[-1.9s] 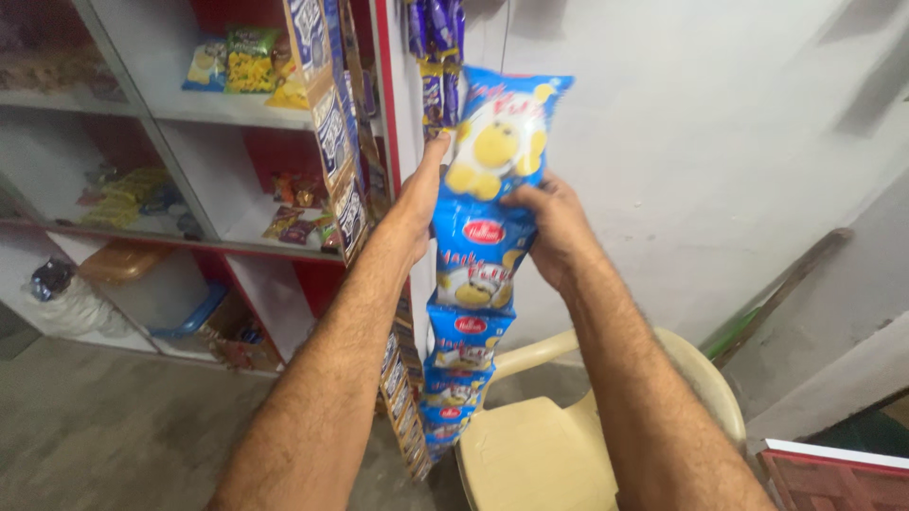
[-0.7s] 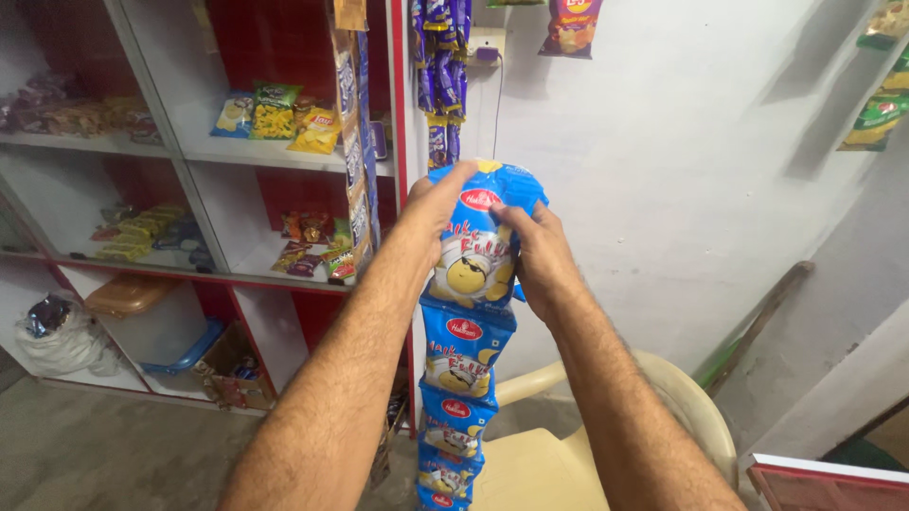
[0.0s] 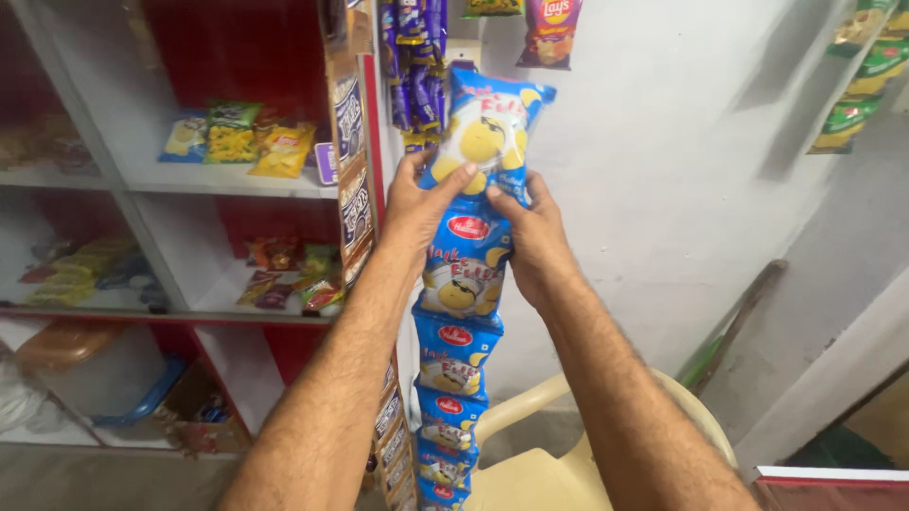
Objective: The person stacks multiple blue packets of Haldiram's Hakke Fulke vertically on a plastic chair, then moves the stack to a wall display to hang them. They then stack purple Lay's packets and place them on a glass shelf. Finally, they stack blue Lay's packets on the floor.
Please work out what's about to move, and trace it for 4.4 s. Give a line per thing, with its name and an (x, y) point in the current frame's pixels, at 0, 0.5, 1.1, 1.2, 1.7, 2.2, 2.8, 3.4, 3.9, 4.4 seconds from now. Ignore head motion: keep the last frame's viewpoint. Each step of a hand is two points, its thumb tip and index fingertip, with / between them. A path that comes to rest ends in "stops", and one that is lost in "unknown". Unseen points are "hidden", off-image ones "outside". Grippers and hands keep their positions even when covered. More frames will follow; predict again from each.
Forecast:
strip of blue Haldiram's chip packets: (462, 291) (454, 273) (458, 270) (459, 268) (498, 171) (512, 19) outside outside outside outside
left hand: (471, 167)/(440, 150) (468, 150)/(445, 128) (470, 160)/(446, 135) (471, 161)/(448, 135) (507, 64)/(485, 65) outside outside outside outside outside
right hand: (491, 188)/(498, 166) (479, 174)/(494, 150) (477, 168)/(504, 151) (479, 170)/(508, 153) (516, 69)/(531, 70) outside outside outside outside outside

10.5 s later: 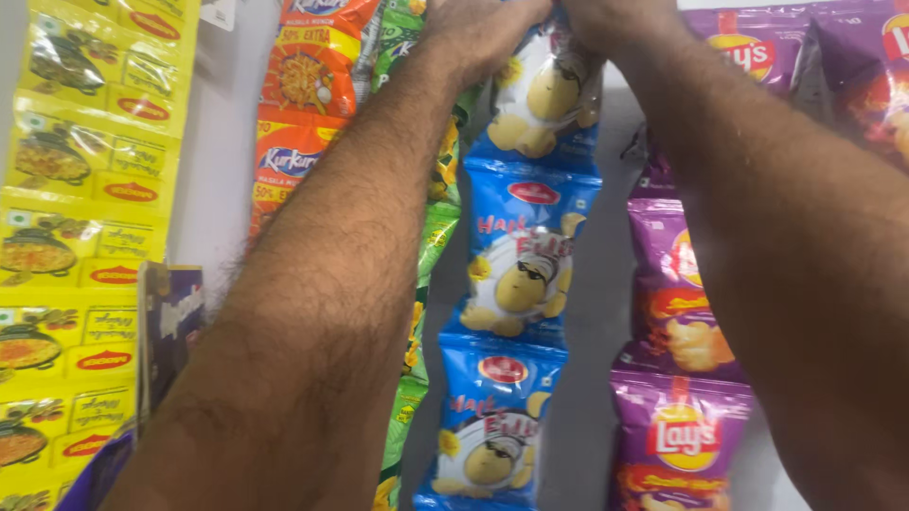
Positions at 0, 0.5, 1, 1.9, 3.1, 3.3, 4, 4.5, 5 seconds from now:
strip of blue Haldiram's chip packets: (523, 255) (492, 262) (496, 272) (508, 257) (544, 264) (509, 276) (481, 269) (491, 331) (523, 376)
right hand: (567, 11)/(588, 16) (554, 8)/(573, 12) (544, 31)/outside (515, 8)/outside (537, 25)/(549, 48) (534, 63)/(526, 33) (507, 82)/(550, 7) (517, 172)/(545, 59) (589, 202)/(617, 125)

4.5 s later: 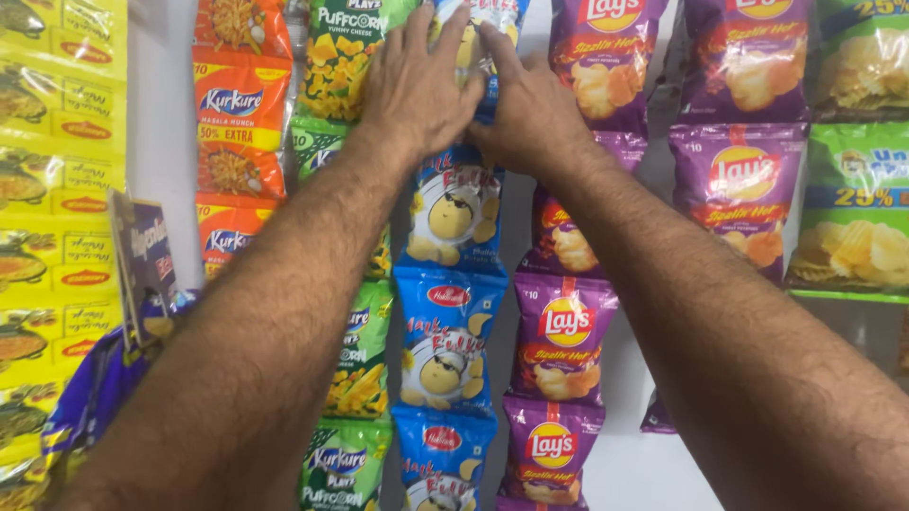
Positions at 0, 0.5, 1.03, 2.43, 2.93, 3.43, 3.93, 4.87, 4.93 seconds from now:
strip of blue Haldiram's chip packets: (449, 270) (474, 328) outside stops
strip of four purple Lay's packets: (734, 192) (734, 192) (717, 225) (656, 235) (488, 361) (414, 452) (441, 441) (465, 497) (470, 499)
left hand: (479, 81)/(461, 1) (532, 132)/(517, 74) (694, 103)/(664, 75) outside (541, 137)/(535, 118) (400, 270)/(403, 261) (409, 296)/(422, 303) (463, 343)/(467, 327) (470, 345)/(468, 338)
right hand: (468, 125)/(491, 23) (524, 148)/(545, 82) (667, 136)/(723, 64) outside (560, 152)/(627, 106) (427, 309)/(474, 263) (449, 318)/(510, 284) (495, 352)/(550, 321) (496, 359)/(554, 328)

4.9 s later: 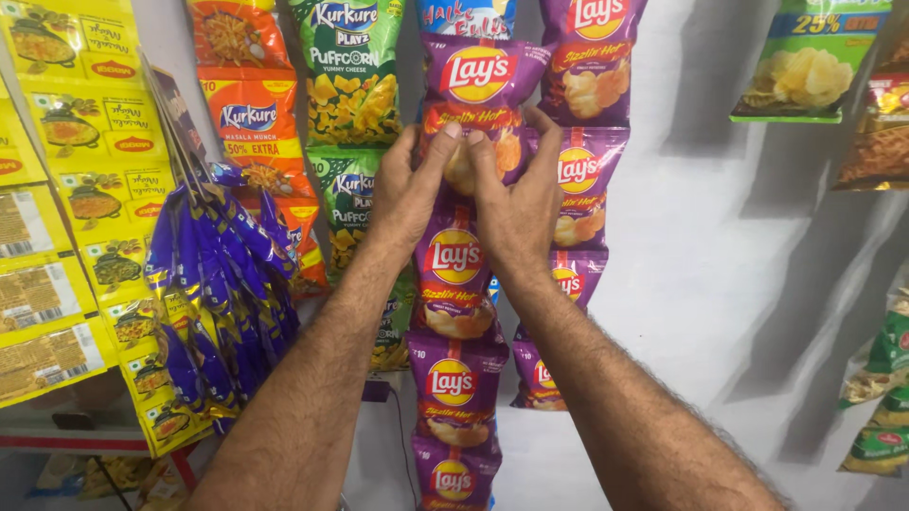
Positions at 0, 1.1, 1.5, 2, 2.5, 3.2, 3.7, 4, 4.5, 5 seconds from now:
strip of four purple Lay's packets: (460, 277) (543, 336) (608, 342) (668, 379) (754, 439) outside outside outside outside outside
left hand: (451, 129)/(451, 133) (551, 229)/(532, 210) (628, 237)/(599, 211) (684, 292)/(680, 273) (798, 352)/(769, 338) (872, 436)/(854, 435) outside outside outside outside
right hand: (475, 134)/(529, 111) (567, 233)/(587, 228) (639, 249)/(665, 245) (717, 284)/(736, 283) (833, 356)/(864, 354) outside outside outside outside outside

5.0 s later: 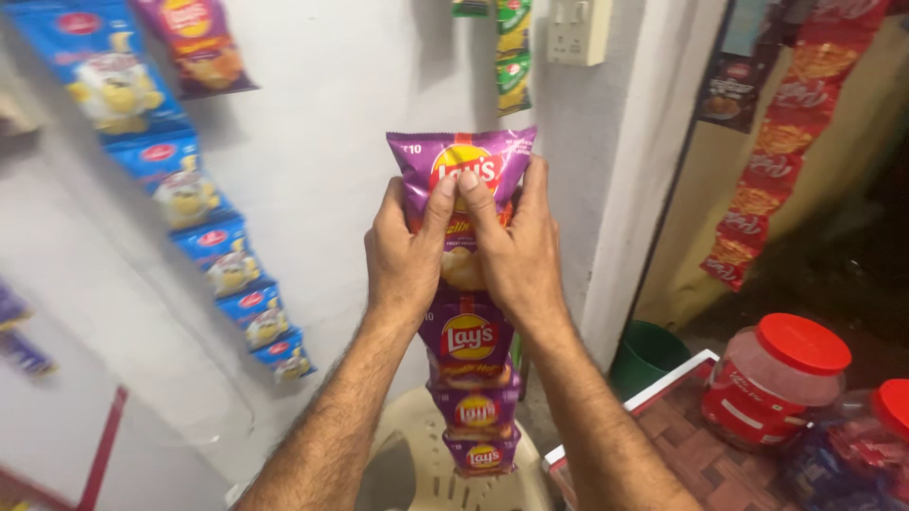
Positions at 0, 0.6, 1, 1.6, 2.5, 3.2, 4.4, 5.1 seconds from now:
strip of four purple Lay's packets: (469, 312) outside outside hidden hidden hidden hidden outside
left hand: (449, 182)/(441, 192) outside/(115, 457) unknown
right hand: (469, 178)/(497, 174) outside/(215, 406) unknown

